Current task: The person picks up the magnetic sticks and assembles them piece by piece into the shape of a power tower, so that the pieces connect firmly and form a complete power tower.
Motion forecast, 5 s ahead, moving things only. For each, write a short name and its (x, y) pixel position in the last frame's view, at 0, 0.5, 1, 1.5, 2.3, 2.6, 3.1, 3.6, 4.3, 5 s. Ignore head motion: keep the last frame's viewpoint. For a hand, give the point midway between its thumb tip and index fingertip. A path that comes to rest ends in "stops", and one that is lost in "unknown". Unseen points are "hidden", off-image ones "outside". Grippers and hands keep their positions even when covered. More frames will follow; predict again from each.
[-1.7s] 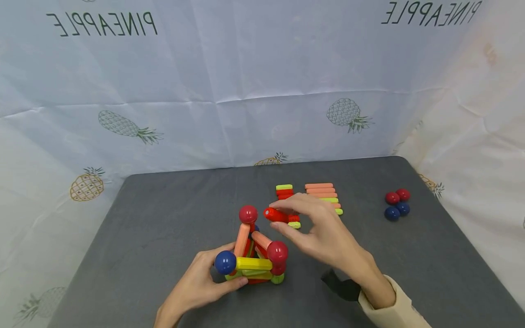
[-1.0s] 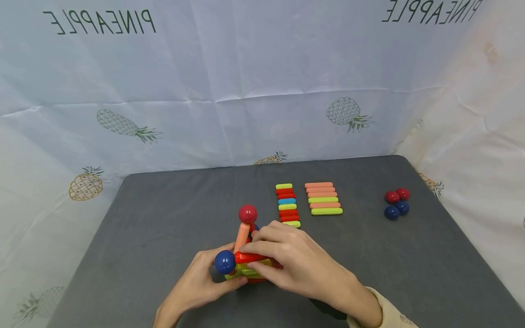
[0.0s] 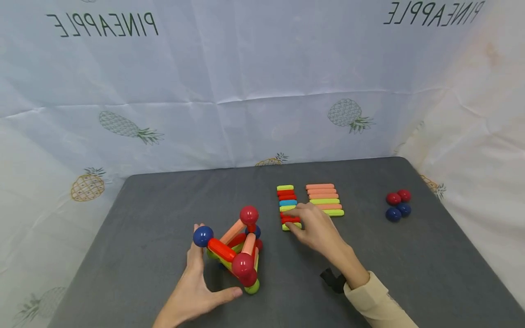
magnetic stick-and-ball tower: (235, 250) (236, 249) (249, 256) (257, 254) (249, 253) (248, 252) (246, 254) (246, 255) (246, 250) (245, 247)
short red magnetic stick: (221, 250) (221, 249) (230, 244) (240, 243) (241, 242) (239, 241) (233, 234) (233, 235) (232, 229) (237, 223)
short yellow-green magnetic stick: (290, 227) (291, 228) (295, 231) (277, 224) (252, 262) (251, 264) (241, 258) (241, 258) (237, 253) (230, 247)
short red magnetic stick: (290, 220) (290, 220) (290, 220) (290, 220) (290, 220) (290, 220) (290, 220) (290, 221) (290, 227) (291, 232)
left hand: (220, 254) (229, 250) (244, 255) (258, 259) (260, 261) (255, 258) (216, 251) (247, 254) (234, 251) (219, 223)
right hand: (285, 224) (289, 234) (290, 237) (271, 232) (249, 274) (245, 275) (280, 215) (289, 223) (287, 232) (289, 237)

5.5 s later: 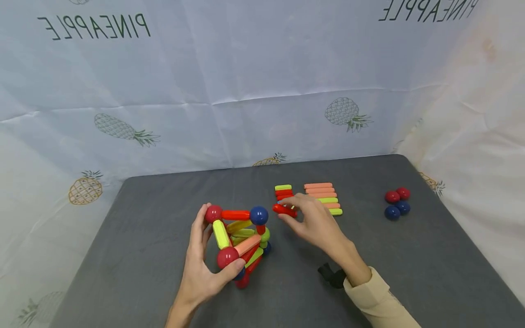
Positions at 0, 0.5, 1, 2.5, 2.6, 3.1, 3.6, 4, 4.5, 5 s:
magnetic stick-and-ball tower: (241, 244) (253, 257) (254, 257) (250, 252) (250, 252) (250, 252) (250, 250) (257, 249) stops
short red magnetic stick: (236, 215) (255, 222) (266, 224) (257, 230) (257, 230) (257, 230) (257, 230) (265, 225) stops
short yellow-green magnetic stick: (221, 235) (239, 237) (247, 235) (232, 235) (232, 235) (232, 235) (232, 235) (242, 230) stops
short red magnetic stick: (284, 210) (256, 241) (262, 251) (246, 254) (246, 254) (246, 254) (246, 254) (257, 249) stops
short red magnetic stick: (286, 215) (286, 215) (286, 215) (286, 215) (286, 215) (288, 218) (269, 199) (252, 195) stops
left hand: (222, 233) (240, 241) (245, 245) (232, 253) (232, 253) (236, 250) (253, 250) (256, 243) (244, 245) (243, 243)
right hand: (279, 215) (252, 250) (254, 261) (283, 221) (283, 221) (285, 221) (266, 204) (250, 200) (248, 200) (263, 186)

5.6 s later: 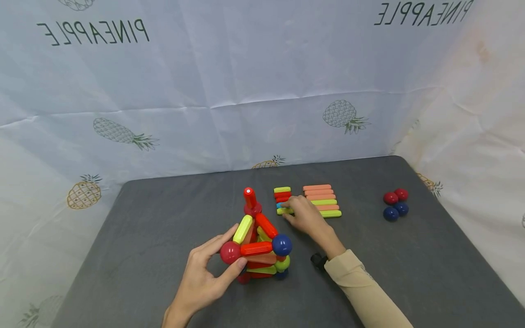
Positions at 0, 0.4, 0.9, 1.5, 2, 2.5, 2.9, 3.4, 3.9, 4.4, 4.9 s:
magnetic stick-and-ball tower: (257, 247) (257, 247) (258, 248) (258, 247) (258, 247) (259, 247) (263, 250) (263, 242) (264, 232) stops
short red magnetic stick: (267, 226) (267, 226) (267, 226) (267, 226) (267, 226) (267, 227) (265, 229) (257, 222) (252, 213) stops
short yellow-green magnetic stick: (243, 230) (243, 230) (243, 230) (243, 230) (243, 230) (244, 231) (247, 246) (254, 245) (262, 232) stops
short red magnetic stick: (257, 248) (257, 248) (257, 248) (257, 248) (257, 248) (258, 250) (269, 254) (277, 234) (275, 212) stops
short red magnetic stick: (250, 197) (250, 197) (250, 197) (250, 197) (250, 197) (252, 199) (240, 212) (231, 222) (235, 220) stops
short yellow-green magnetic stick: (284, 210) (286, 215) (279, 196) (280, 229) (282, 233) (284, 237) (289, 225) (276, 199) (262, 184) stops
short light blue magnetic stick: (280, 205) (280, 205) (280, 205) (280, 205) (280, 205) (280, 205) (284, 206) (288, 213) (294, 189) (287, 214) (286, 216)
left hand: (243, 245) (239, 250) (240, 249) (239, 249) (236, 241) (241, 229) (246, 235) (251, 238) (258, 225) stops
right hand: (282, 214) (282, 219) (275, 201) (277, 234) (277, 241) (293, 212) (283, 209) (285, 217) (293, 190) (287, 218) (292, 217)

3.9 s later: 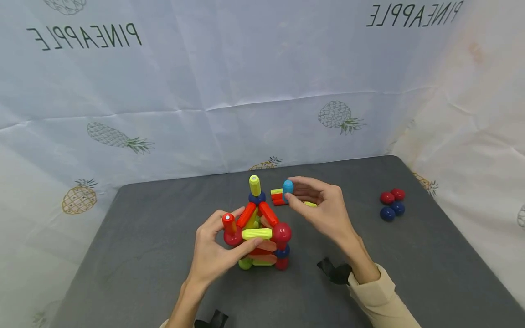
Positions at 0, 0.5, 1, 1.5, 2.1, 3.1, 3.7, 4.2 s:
short light blue magnetic stick: (288, 190) (281, 216) stops
dark blue magnetic ball: (387, 213) (387, 213) (387, 213) (386, 214) (386, 214) (347, 190) (257, 166) (252, 170)
left hand: (253, 227) (251, 226) (251, 227) (237, 228) stops
right hand: (288, 192) (281, 220) (286, 219) (364, 198) (385, 215) (346, 191) (256, 170) (249, 173)

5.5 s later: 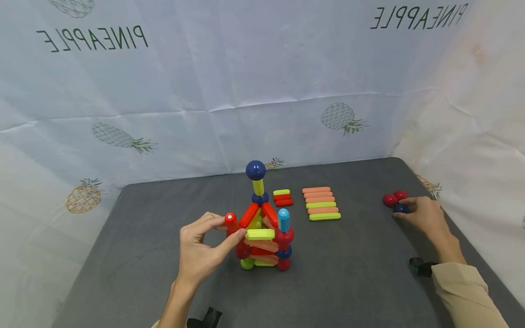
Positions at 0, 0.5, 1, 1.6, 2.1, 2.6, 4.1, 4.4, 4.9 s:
magnetic stick-and-ball tower: (261, 233) (261, 234) (261, 234) (260, 235) (252, 247) (261, 234) stops
dark blue magnetic ball: (400, 210) (401, 207) (366, 179) (255, 199) (227, 211) stops
red magnetic ball: (390, 200) (390, 200) (390, 200) (390, 200) (390, 200) (390, 200) (386, 201) (378, 205) (356, 184)
right hand: (402, 211) (401, 206) (365, 183) (251, 204) (217, 218) (248, 190) (387, 203) (378, 207) (355, 186)

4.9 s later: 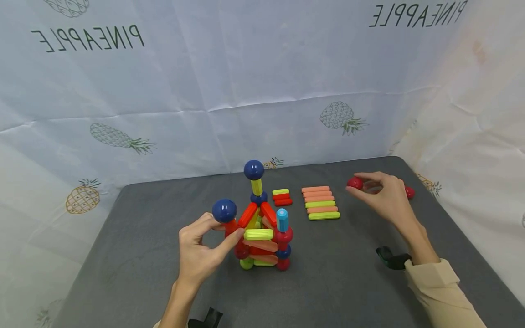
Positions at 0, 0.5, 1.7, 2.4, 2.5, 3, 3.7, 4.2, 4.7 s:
red magnetic ball: (355, 184) (289, 194) (279, 205) stops
long yellow-green magnetic stick: (324, 216) (324, 216) (324, 216) (322, 219) (323, 221) (324, 226) (304, 171) (252, 172) (247, 209)
right hand: (354, 185) (289, 199) (318, 196) (321, 224) (322, 225) (321, 232) (301, 173) (250, 173) (242, 210)

